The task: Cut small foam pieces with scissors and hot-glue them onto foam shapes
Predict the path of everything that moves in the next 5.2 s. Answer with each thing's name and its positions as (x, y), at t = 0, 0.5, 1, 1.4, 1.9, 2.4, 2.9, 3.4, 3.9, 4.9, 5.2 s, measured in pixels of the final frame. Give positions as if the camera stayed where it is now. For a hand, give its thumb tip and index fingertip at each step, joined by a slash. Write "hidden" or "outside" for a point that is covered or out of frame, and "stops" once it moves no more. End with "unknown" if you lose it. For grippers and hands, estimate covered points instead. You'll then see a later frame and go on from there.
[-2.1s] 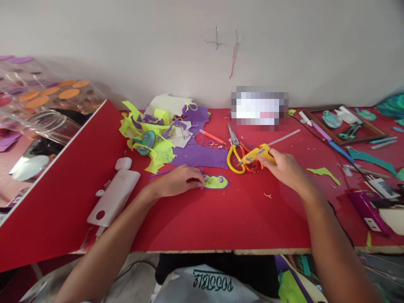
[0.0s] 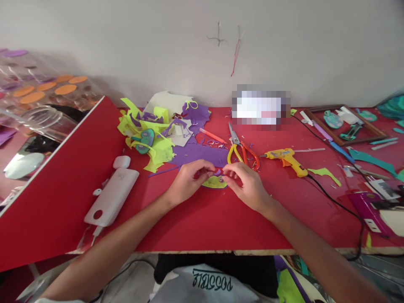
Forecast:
small purple foam strip: (217, 173) (215, 178) (215, 179) (215, 182) stops
left hand: (212, 172)/(214, 172) (210, 176)/(215, 179) (209, 177)/(212, 180) (209, 179)/(211, 183) (206, 177)/(209, 177) (198, 178)/(211, 184) (199, 179)/(212, 185) (200, 180)/(212, 185) (201, 181)/(211, 184) (198, 176)/(210, 182) (198, 179)/(211, 186)
right hand: (226, 176)/(223, 174) (223, 179)/(219, 181) (224, 179)/(216, 181) (225, 180)/(217, 183) (226, 180)/(219, 182) (223, 187)/(218, 186) (222, 187)/(218, 187) (221, 188)/(217, 187) (220, 188)/(217, 186) (221, 186)/(215, 185) (219, 192)/(216, 188)

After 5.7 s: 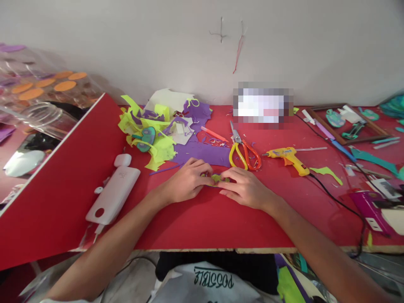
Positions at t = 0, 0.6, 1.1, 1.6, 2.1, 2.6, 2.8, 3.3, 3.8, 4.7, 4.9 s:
left hand: (201, 179)/(214, 186) (200, 179)/(212, 186) (200, 173)/(210, 176) (208, 174)/(214, 176) (210, 174)/(212, 177) (207, 175)/(210, 178) (204, 173)/(207, 176) (211, 174)/(207, 182) (206, 179)/(207, 185) (198, 163)/(192, 172) (199, 165)/(198, 171)
right hand: (221, 191)/(218, 187) (222, 190)/(219, 187) (226, 183)/(220, 182) (228, 183)/(213, 179) (228, 183)/(213, 179) (228, 184)/(212, 180) (228, 183)/(213, 179) (227, 184)/(211, 180) (228, 183)/(210, 181) (226, 184)/(211, 180) (226, 184)/(212, 179)

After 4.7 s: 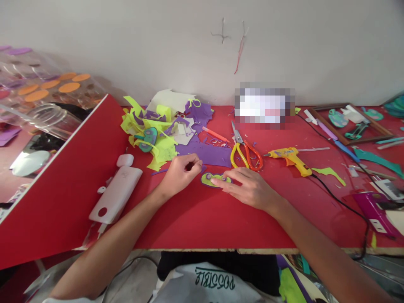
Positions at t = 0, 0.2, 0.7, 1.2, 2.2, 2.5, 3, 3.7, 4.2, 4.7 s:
left hand: (200, 163)/(193, 172) (200, 165)/(199, 171) (208, 176)/(212, 176) (205, 168)/(207, 170) (215, 191)/(213, 187) (215, 190)/(212, 188) (214, 188)/(212, 186) (207, 170)/(205, 171) (205, 167)/(202, 169) (213, 181)/(217, 174)
right hand: (228, 184)/(212, 180) (228, 185)/(214, 179) (226, 186)/(215, 177) (232, 180)/(223, 176) (228, 187)/(223, 189) (227, 187)/(222, 188) (228, 186)/(221, 187) (234, 176)/(227, 175) (235, 179)/(228, 181) (235, 182)/(228, 185)

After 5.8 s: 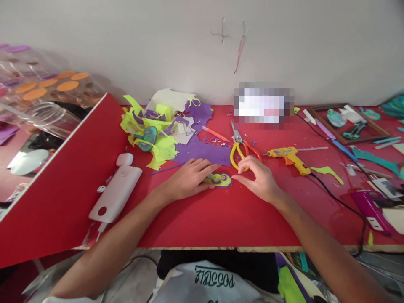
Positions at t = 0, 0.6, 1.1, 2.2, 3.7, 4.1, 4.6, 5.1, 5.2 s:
green and purple foam face shape: (218, 179) (218, 179) (218, 179) (218, 174) (219, 168) (219, 168) (222, 175) stops
small purple foam strip: (217, 182) (217, 182) (217, 182) (218, 178) (217, 171) (218, 170) (222, 178) stops
left hand: (213, 184)/(219, 168) (212, 181)/(219, 165) (211, 181)/(210, 172) (212, 179)/(219, 166) (209, 167)/(207, 167) (210, 166)/(207, 168) (214, 173)/(213, 174) stops
right hand: (234, 175)/(241, 175) (236, 172)/(236, 175) (246, 170)/(246, 176) (231, 176)/(229, 173) (259, 153)/(261, 147) (257, 156)/(257, 166) (234, 172)/(232, 169) (241, 165)/(238, 168) (243, 164)/(240, 169)

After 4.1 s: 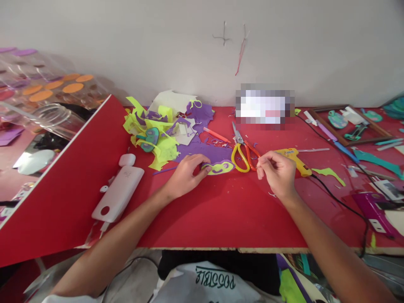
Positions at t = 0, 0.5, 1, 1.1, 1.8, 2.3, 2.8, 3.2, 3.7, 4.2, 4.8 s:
green and purple foam face shape: (220, 168) (224, 176) stops
small purple foam strip: (219, 171) (223, 178) stops
left hand: (211, 167)/(209, 168) (216, 174)/(214, 175) stops
right hand: (258, 157)/(258, 167) (235, 173)/(234, 170) (243, 166)/(239, 169) (245, 165)/(242, 170) (235, 172)/(234, 168) (238, 169)/(235, 174) (237, 169)/(235, 172) (246, 165)/(250, 176) (236, 173)/(234, 176) (240, 170)/(240, 175) (244, 165)/(246, 170)

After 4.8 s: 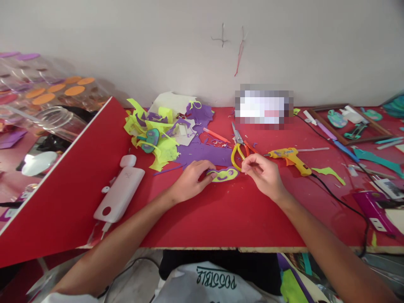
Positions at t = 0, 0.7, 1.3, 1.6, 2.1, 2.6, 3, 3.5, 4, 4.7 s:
green and purple foam face shape: (223, 175) (225, 175) (230, 193) (233, 206) (222, 179) (218, 183) stops
left hand: (216, 174)/(214, 174) (216, 174)/(214, 174) (220, 181)/(223, 183) (223, 192)/(228, 192) (212, 163)/(214, 163) (216, 174)/(220, 176) (216, 170)/(218, 172) (212, 169)/(215, 172) (181, 154)/(182, 155) (192, 149)/(189, 148)
right hand: (243, 165)/(246, 169) (251, 169)/(240, 156) (237, 168)/(232, 168) (227, 187)/(219, 177) (232, 175)/(234, 171) (238, 165)/(233, 167) (240, 176)/(222, 170) (238, 179)/(220, 172) (250, 161)/(242, 159) (251, 158)/(246, 162)

